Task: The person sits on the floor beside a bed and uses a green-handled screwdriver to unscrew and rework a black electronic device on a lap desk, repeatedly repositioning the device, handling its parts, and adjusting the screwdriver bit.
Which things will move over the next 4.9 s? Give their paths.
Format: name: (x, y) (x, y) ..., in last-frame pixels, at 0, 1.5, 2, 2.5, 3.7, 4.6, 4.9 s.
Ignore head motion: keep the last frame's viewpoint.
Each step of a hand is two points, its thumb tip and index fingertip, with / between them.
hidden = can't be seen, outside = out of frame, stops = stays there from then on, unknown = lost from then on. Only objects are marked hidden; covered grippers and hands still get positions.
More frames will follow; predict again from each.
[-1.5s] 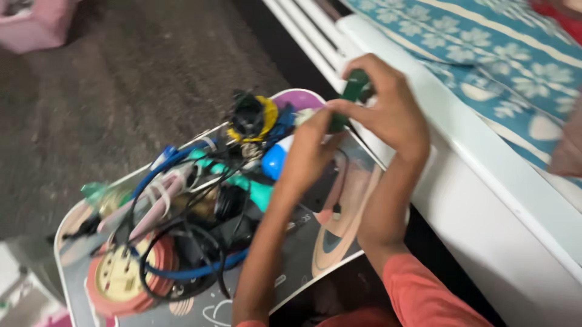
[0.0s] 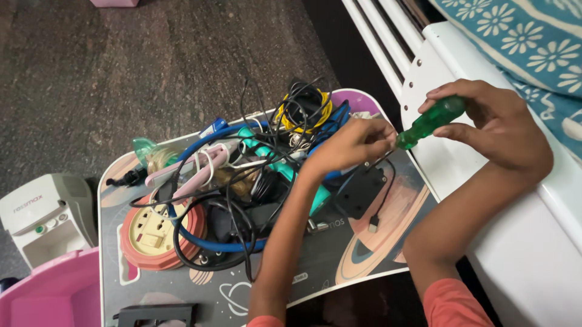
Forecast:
green-handled screwdriver: (414, 134) (386, 108) (393, 114) (397, 122) (396, 113) (410, 106) (421, 117)
left hand: (390, 146)/(389, 147) (394, 129)/(383, 104) (392, 138)/(390, 112) (385, 140)/(398, 107) (381, 135)/(394, 101) (407, 130)/(403, 119) (409, 138)/(406, 126)
right hand: (436, 136)/(431, 97) (488, 118)/(581, 56) (483, 158)/outside (489, 125)/(576, 59) (456, 209)/(552, 76) (515, 87)/outside (472, 120)/(550, 11)

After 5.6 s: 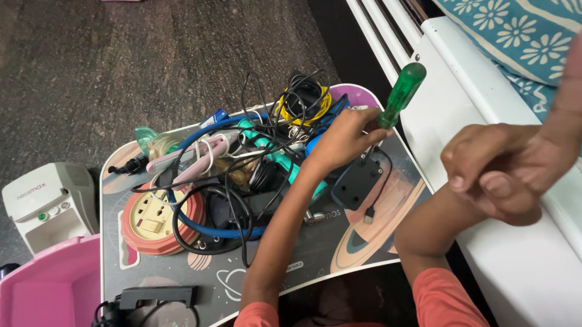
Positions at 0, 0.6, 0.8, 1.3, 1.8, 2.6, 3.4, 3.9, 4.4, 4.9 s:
green-handled screwdriver: (393, 111) (393, 114) (389, 117) (389, 113) (398, 109) (410, 115) (390, 111) (394, 117) (406, 103) (407, 105)
right hand: (491, 177)/(573, 55) (509, 181)/(573, 76) (504, 172)/(576, 62) (387, 104)/(388, 61) (400, 93)/(405, 53) (413, 96)/(430, 73) (459, 181)/(516, 70) (462, 230)/(524, 103) (510, 206)/outside (476, 211)/(580, 111)

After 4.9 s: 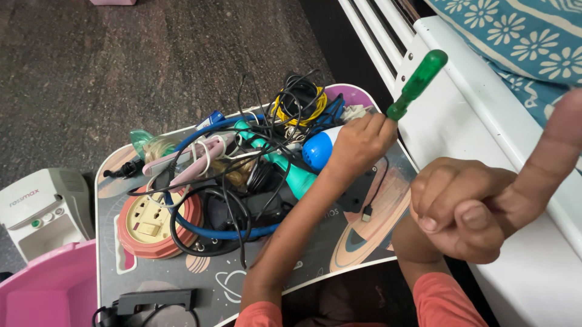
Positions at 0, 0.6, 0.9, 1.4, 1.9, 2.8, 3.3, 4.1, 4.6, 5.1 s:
green-handled screwdriver: (401, 104) (389, 98) (388, 93) (417, 113) (415, 112) (393, 126) (365, 95) (348, 92) (350, 93) (386, 108)
left hand: (389, 129)/(386, 127) (388, 126)/(384, 122) (382, 118)/(374, 119) (398, 134)/(392, 134) (398, 127)/(404, 101) (402, 143)/(386, 141) (382, 99)/(369, 104) (362, 94)/(352, 94) (365, 97)/(353, 99) (392, 119)/(378, 112)
right hand: (472, 206)/(570, 106) (458, 88)/(460, 81) (376, 135)/(374, 110) (393, 136)/(406, 119) (402, 132)/(408, 133) (392, 156)/(395, 162) (417, 136)/(431, 131) (429, 154)/(437, 170) (424, 149)/(435, 167) (397, 146)/(412, 111)

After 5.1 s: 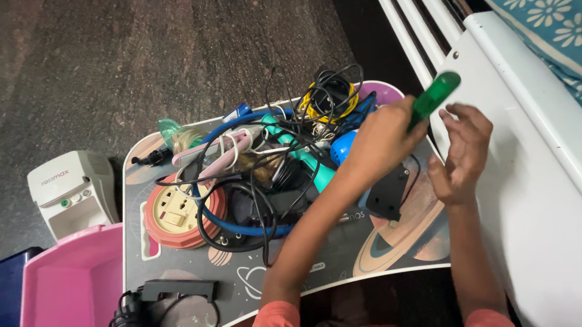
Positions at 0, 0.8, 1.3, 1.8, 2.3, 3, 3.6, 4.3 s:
green-handled screwdriver: (421, 111) (398, 112) (390, 109) (396, 107) (392, 103) (386, 106) (381, 115) (392, 114)
left hand: (427, 123)/(411, 115) (404, 129)/(393, 103) (394, 130)/(374, 121) (402, 120)/(392, 96) (396, 113)/(389, 90) (389, 121)/(380, 96) (384, 132)/(372, 106) (394, 133)/(379, 115)
right hand: (431, 152)/(451, 115) (402, 110)/(397, 70) (400, 113)/(393, 81) (403, 109)/(412, 86) (396, 113)/(399, 76) (391, 121)/(386, 85) (391, 117)/(383, 90) (395, 121)/(399, 91)

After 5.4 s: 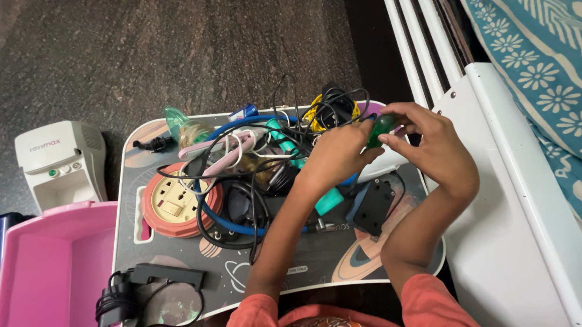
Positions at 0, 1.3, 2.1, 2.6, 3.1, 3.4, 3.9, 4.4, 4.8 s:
green-handled screwdriver: (377, 135) (456, 172) (441, 186) (443, 192) (437, 178) (436, 181) (427, 174) (426, 141) (438, 153)
left hand: (381, 152)/(367, 133) (438, 181)/(446, 161) (421, 187)/(439, 167) (420, 196)/(439, 174) (418, 184)/(431, 164) (415, 187)/(429, 165) (403, 184)/(421, 162) (418, 158)/(428, 127) (440, 169)/(443, 136)
right hand: (381, 140)/(385, 111) (487, 144)/(513, 134) (491, 194)/(483, 185) (485, 185)/(489, 178) (472, 184)/(493, 163) (469, 181)/(487, 164) (450, 155)/(460, 145) (435, 137)/(431, 106) (445, 128)/(484, 95)

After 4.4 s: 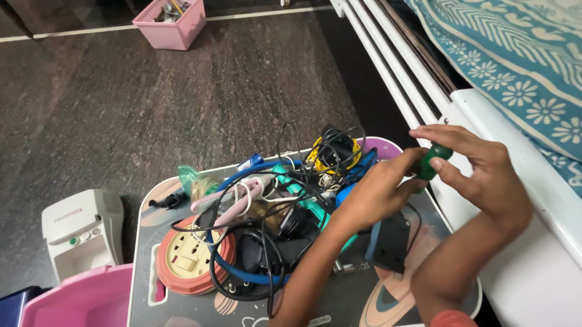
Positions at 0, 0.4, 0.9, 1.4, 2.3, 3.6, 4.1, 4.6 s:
green-handled screwdriver: (427, 168) (443, 178) (438, 191) (429, 174) (428, 183) (427, 192) (424, 182) (423, 184)
left hand: (425, 186)/(427, 155) (449, 193)/(444, 161) (433, 199)/(451, 181) (440, 193)/(434, 168) (444, 204)/(430, 174) (420, 206)/(429, 180) (416, 198)/(427, 170) (418, 199)/(428, 174)
right hand: (435, 163)/(423, 135) (443, 153)/(472, 119) (454, 188)/(472, 146) (430, 166)/(438, 139) (429, 175)/(435, 146) (426, 207)/(499, 129) (515, 176)/(529, 155) (442, 150)/(462, 138)

